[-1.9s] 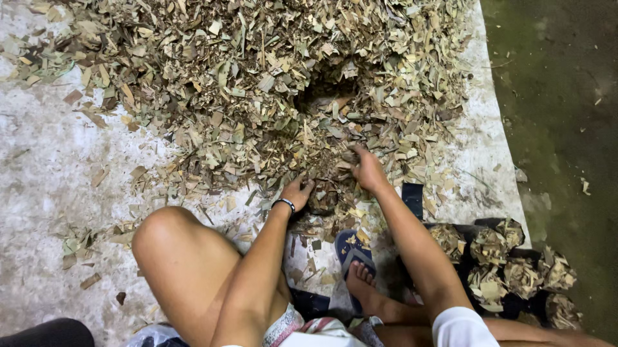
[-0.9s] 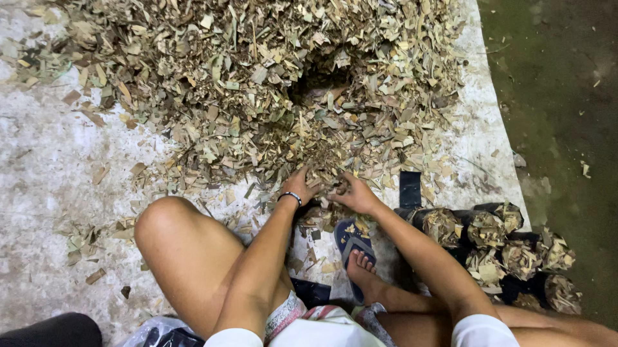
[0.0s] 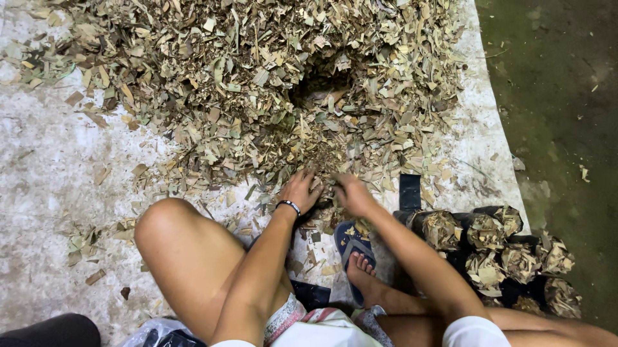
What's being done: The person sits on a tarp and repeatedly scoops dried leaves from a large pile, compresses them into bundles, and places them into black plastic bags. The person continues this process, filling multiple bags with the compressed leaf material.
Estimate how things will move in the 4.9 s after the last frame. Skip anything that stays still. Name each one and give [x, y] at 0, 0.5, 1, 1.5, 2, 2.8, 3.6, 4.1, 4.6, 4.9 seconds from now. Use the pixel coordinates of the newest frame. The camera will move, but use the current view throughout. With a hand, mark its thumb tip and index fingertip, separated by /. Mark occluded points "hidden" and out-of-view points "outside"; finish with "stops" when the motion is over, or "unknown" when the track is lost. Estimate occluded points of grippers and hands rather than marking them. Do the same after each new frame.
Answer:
black plastic bag filled with leaves: [324, 191] [319, 191] [321, 189] [319, 186] [318, 183] [305, 195] [314, 186] [318, 188] [328, 183] [418, 121]
left hand: [322, 188]/[313, 167] [314, 188]/[317, 177] [315, 186]/[315, 173] [318, 176]/[309, 165] [314, 195]/[306, 167] [305, 184]/[295, 184] [305, 172]/[290, 166] [317, 178]/[306, 163] [328, 170]/[310, 156] [323, 133]/[323, 134]
right hand: [333, 189]/[329, 172] [322, 203]/[325, 182] [335, 185]/[334, 185] [329, 193]/[335, 171] [318, 197]/[327, 167] [317, 206]/[306, 186] [321, 196]/[316, 171] [327, 186]/[336, 176] [334, 181]/[336, 167] [440, 133]/[445, 112]

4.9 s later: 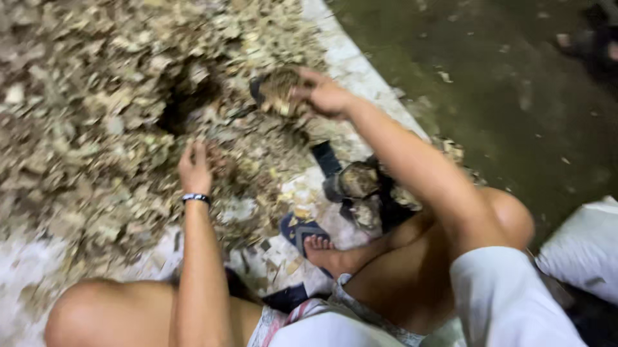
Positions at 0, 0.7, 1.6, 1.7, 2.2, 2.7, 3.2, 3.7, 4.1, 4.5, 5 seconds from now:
black plastic bag filled with leaves: [277, 91] [473, 195] [448, 202] [448, 202] [448, 202] [448, 202] [448, 202] hidden hidden hidden hidden
small black plastic bag: [325, 158] [325, 158] [325, 158] [325, 158] [325, 158] [325, 160] [282, 133] [216, 131] [207, 168] [215, 181] [216, 174]
left hand: [200, 145]/[204, 145] [281, 177]/[277, 178] [270, 201]/[266, 196] [269, 200]/[266, 196] [251, 201]/[249, 194] [246, 210]/[243, 205] [240, 193]/[238, 186] [209, 160]/[206, 158] [210, 171]/[208, 170] [217, 182]/[207, 186] [219, 183]/[214, 181]
right hand: [295, 92]/[292, 72] [503, 204]/[499, 187] [390, 214]/[395, 217] [392, 217]/[394, 219] [347, 147]/[345, 143] [302, 161]/[310, 140] [279, 132]/[288, 123] [225, 96]/[222, 84] [213, 177]/[209, 166] [224, 180]/[222, 178] [226, 182]/[222, 174]

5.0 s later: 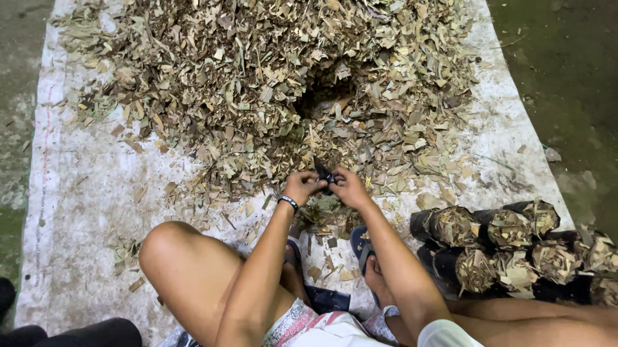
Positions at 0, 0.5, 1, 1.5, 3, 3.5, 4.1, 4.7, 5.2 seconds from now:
small black plastic bag: [324, 174] [324, 185] [327, 180] [325, 182] [322, 188] [330, 172] [351, 168] [333, 186] [333, 175]
left hand: [324, 184]/[320, 180] [320, 187]/[318, 180] [308, 185]/[305, 178] [301, 185]/[303, 174] [304, 191]/[312, 180] [329, 194]/[314, 172] [299, 162]/[301, 159] [308, 175]/[308, 169] [323, 177]/[319, 171]
right hand: [329, 186]/[330, 177] [330, 188]/[329, 180] [341, 185]/[343, 173] [345, 187]/[342, 173] [340, 186]/[338, 186] [353, 172]/[352, 173] [377, 168]/[375, 164] [357, 177]/[353, 177] [359, 172]/[355, 169]

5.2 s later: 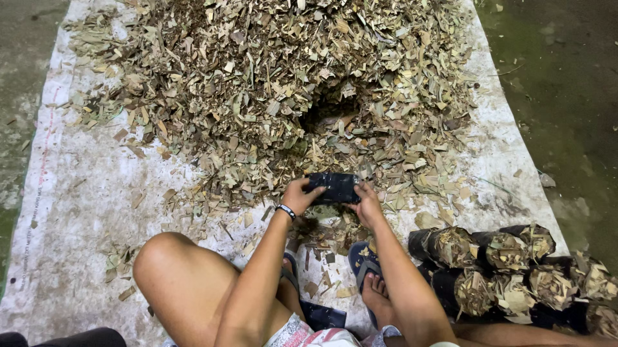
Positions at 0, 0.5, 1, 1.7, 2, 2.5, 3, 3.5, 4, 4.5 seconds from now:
small black plastic bag: [332, 188] [340, 188] [330, 191] [327, 192] [310, 195] [282, 159] [283, 147] [284, 146] [289, 145] [288, 142]
left hand: [323, 190]/[319, 184] [302, 180]/[301, 172] [315, 193]/[321, 178] [309, 198]/[319, 186] [293, 188]/[296, 188] [263, 169]/[269, 152] [264, 157]/[270, 140] [265, 155]/[271, 141] [270, 154]/[278, 138] [271, 151]/[276, 135]
right hand: [358, 186]/[355, 183] [367, 185]/[361, 180] [356, 188]/[357, 188] [337, 196]/[340, 185] [325, 204]/[321, 186] [359, 186]/[367, 192] [321, 236]/[304, 221] [344, 165]/[339, 158] [342, 200]/[344, 178] [321, 174]/[347, 153]

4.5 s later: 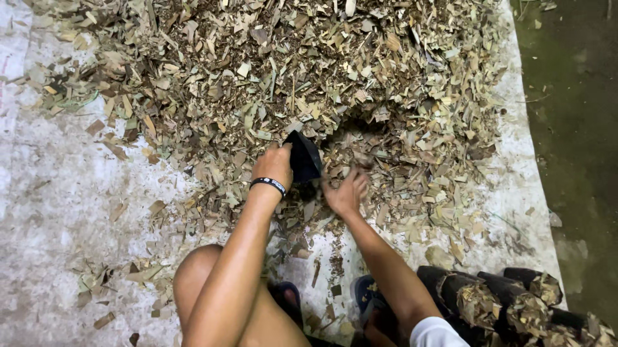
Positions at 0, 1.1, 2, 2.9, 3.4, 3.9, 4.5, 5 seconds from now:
small black plastic bag: [303, 157] [307, 154] [309, 154] [326, 148] [323, 149] [317, 147] [316, 148] [321, 169]
left hand: [282, 166]/[289, 147] [286, 164]/[291, 141] [299, 165]/[298, 139] [310, 159]/[311, 134] [307, 159]/[309, 133] [300, 159]/[303, 133] [296, 160]/[302, 136] [303, 170]/[313, 157]
right hand: [323, 186]/[353, 166] [329, 177]/[347, 153] [301, 210]/[295, 199] [347, 195]/[348, 162] [325, 189]/[337, 143] [349, 209]/[359, 175] [351, 209]/[338, 179] [356, 187]/[365, 172]

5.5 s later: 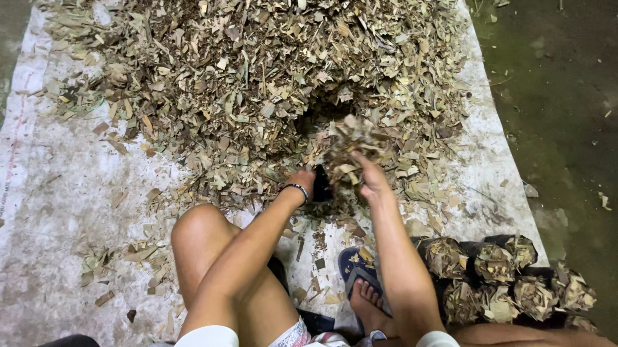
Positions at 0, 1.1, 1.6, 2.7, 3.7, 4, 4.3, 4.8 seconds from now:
small black plastic bag: [321, 184] [318, 197] [318, 197] [320, 204] [317, 207] [322, 205] [318, 205] [324, 205]
handful of dried leaves: [353, 149] [323, 181] [320, 180] [321, 194] hidden hidden hidden hidden
left hand: [308, 187]/[311, 180] [318, 191]/[313, 183] [313, 187]/[307, 185] [315, 196]/[319, 192] [309, 205]/[320, 189] [308, 207]/[319, 189] [309, 208]/[319, 188] [317, 202]/[325, 195]
right hand: [351, 152]/[345, 153] [328, 198]/[322, 173] [329, 196]/[328, 177] [328, 205]/[328, 202] [324, 212]/[320, 198] [325, 191]/[330, 179] [323, 218]/[315, 198] [317, 231]/[323, 218]

